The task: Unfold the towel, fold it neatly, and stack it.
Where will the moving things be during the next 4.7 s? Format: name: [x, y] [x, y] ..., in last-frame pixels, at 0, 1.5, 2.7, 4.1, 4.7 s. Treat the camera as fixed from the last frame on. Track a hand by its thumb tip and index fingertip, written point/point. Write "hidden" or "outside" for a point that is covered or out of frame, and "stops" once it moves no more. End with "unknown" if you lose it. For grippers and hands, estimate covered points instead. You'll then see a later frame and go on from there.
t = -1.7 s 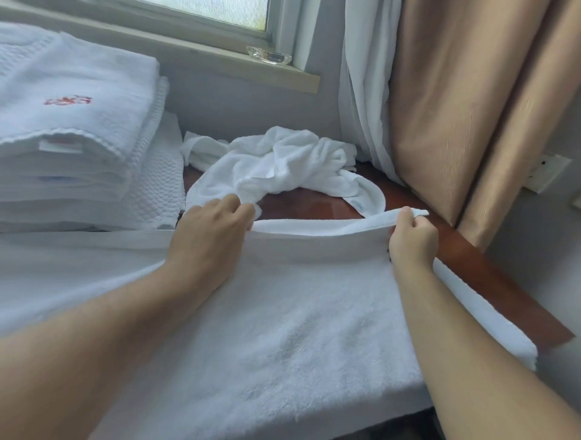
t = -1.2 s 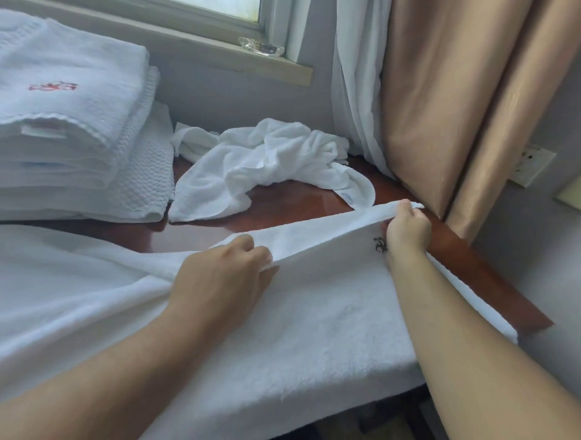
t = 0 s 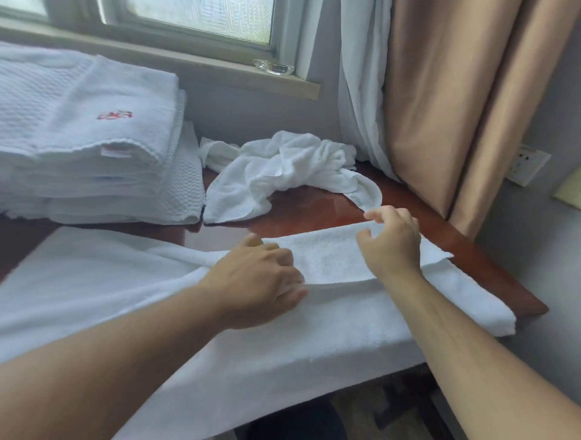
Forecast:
white towel with blue flower logo: [259, 336] [246, 297] [259, 306] [258, 302] [201, 305]
left hand: [308, 280]/[293, 279] outside [0, 303]/outside [145, 284]/[147, 237] [288, 268]/[282, 261]
right hand: [373, 232]/[367, 218] [66, 325]/[75, 326] [99, 328]/[95, 307] [230, 271]/[228, 243] [404, 251]/[397, 231]

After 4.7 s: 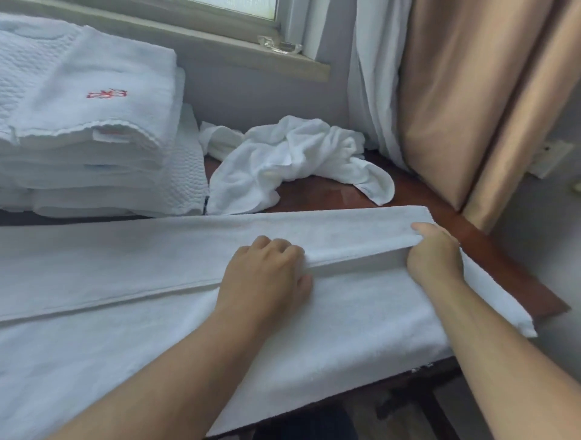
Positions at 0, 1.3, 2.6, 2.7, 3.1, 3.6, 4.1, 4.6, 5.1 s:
white towel with blue flower logo: [209, 304] [219, 288] [256, 301] [253, 301] [243, 313] [255, 303] [236, 313] [236, 331] [246, 308]
left hand: [304, 267]/[297, 258] [311, 266]/[309, 275] outside outside/[2, 269] outside outside outside outside outside
right hand: [423, 247]/[414, 226] [393, 219]/[398, 213] [103, 301]/[113, 298] [91, 309]/[100, 286] [90, 322]/[91, 320] [115, 282]/[115, 292] [59, 342]/[78, 321] [129, 426]/[65, 396] [145, 379]/[149, 380]

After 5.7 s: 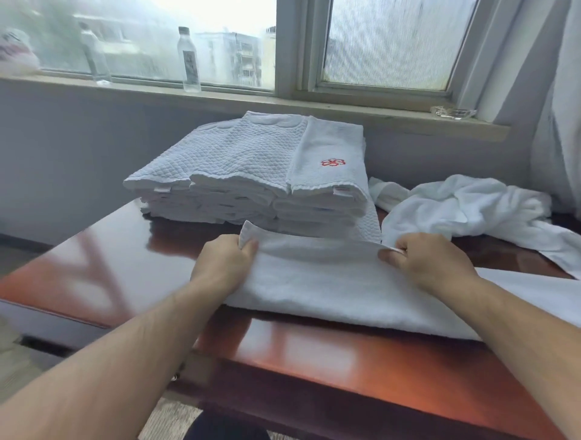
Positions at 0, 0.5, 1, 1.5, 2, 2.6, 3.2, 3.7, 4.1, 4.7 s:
white towel with blue flower logo: [409, 295] [418, 301] [393, 296] [461, 316] [441, 316] [401, 295] [401, 288] [409, 294] [410, 292] [406, 290]
left hand: [251, 237]/[243, 262] [339, 263]/[331, 239] [497, 293]/[504, 280] [515, 267]/[489, 269] [494, 265]/[469, 259] [357, 258]/[345, 238] [268, 256]/[231, 253] [270, 260]/[248, 252] [255, 262]/[257, 250] [262, 252]/[256, 251]
right hand: [380, 246]/[410, 265] [428, 287]/[430, 260] outside outside outside [416, 270]/[418, 284] [311, 273]/[305, 257] stops

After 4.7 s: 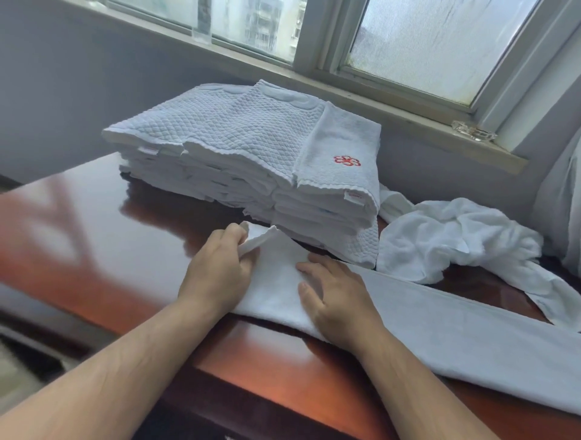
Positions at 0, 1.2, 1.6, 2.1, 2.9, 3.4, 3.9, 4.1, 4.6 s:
white towel with blue flower logo: [399, 318] [395, 324] [348, 321] [367, 348] [419, 344] [493, 371] [495, 373] [479, 371] [464, 362]
left hand: [251, 246]/[245, 244] [229, 229]/[215, 245] [170, 207]/[162, 235] [311, 202]/[309, 218] [395, 285]/[409, 261] [458, 350]/[457, 304] [466, 369]/[452, 308] [465, 369]/[450, 306] [395, 326]/[418, 323]
right hand: [302, 281]/[297, 261] [295, 281]/[286, 263] [218, 267]/[209, 256] [336, 198]/[280, 233] [451, 309]/[443, 307] outside outside [507, 347]/[506, 326] [524, 346]/[522, 333]

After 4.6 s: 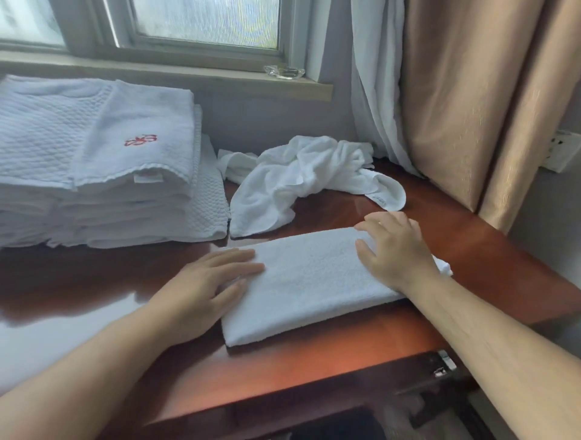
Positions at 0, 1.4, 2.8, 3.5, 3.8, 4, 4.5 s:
white towel with blue flower logo: [318, 277] [102, 375] outside [30, 145] [41, 144] [43, 136] [57, 140]
left hand: [246, 280]/[266, 266] [2, 366]/[9, 294] outside outside outside outside [32, 134]/outside
right hand: [357, 239]/[357, 229] [168, 380]/[220, 361] outside/[10, 24] [53, 68]/[65, 90] [76, 73]/[102, 80] [32, 58]/[39, 50] [27, 88]/[33, 82]

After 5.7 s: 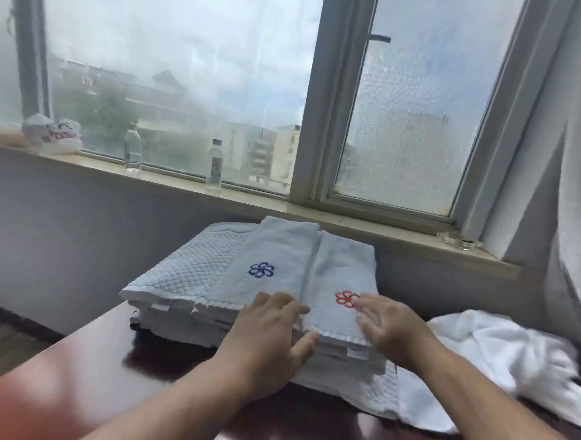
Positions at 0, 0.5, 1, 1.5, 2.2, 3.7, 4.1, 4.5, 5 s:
crumpled white towel with red flower logo: [495, 356] [495, 356] [501, 363] [511, 399] [531, 397] [515, 406] [516, 399] [550, 425] [545, 435]
left hand: [319, 328]/[312, 300] outside/[484, 412] [479, 397]/[477, 398] [515, 422]/[502, 433] [511, 429]/[495, 378] outside/[493, 433] [489, 424]/[480, 416] [490, 419]/[478, 424] outside
right hand: [357, 316]/[348, 302] outside [546, 393]/[528, 393] [556, 404]/[540, 407] outside/[542, 370] [489, 359]/[512, 381] [542, 343]/[540, 362] outside [578, 384]/outside

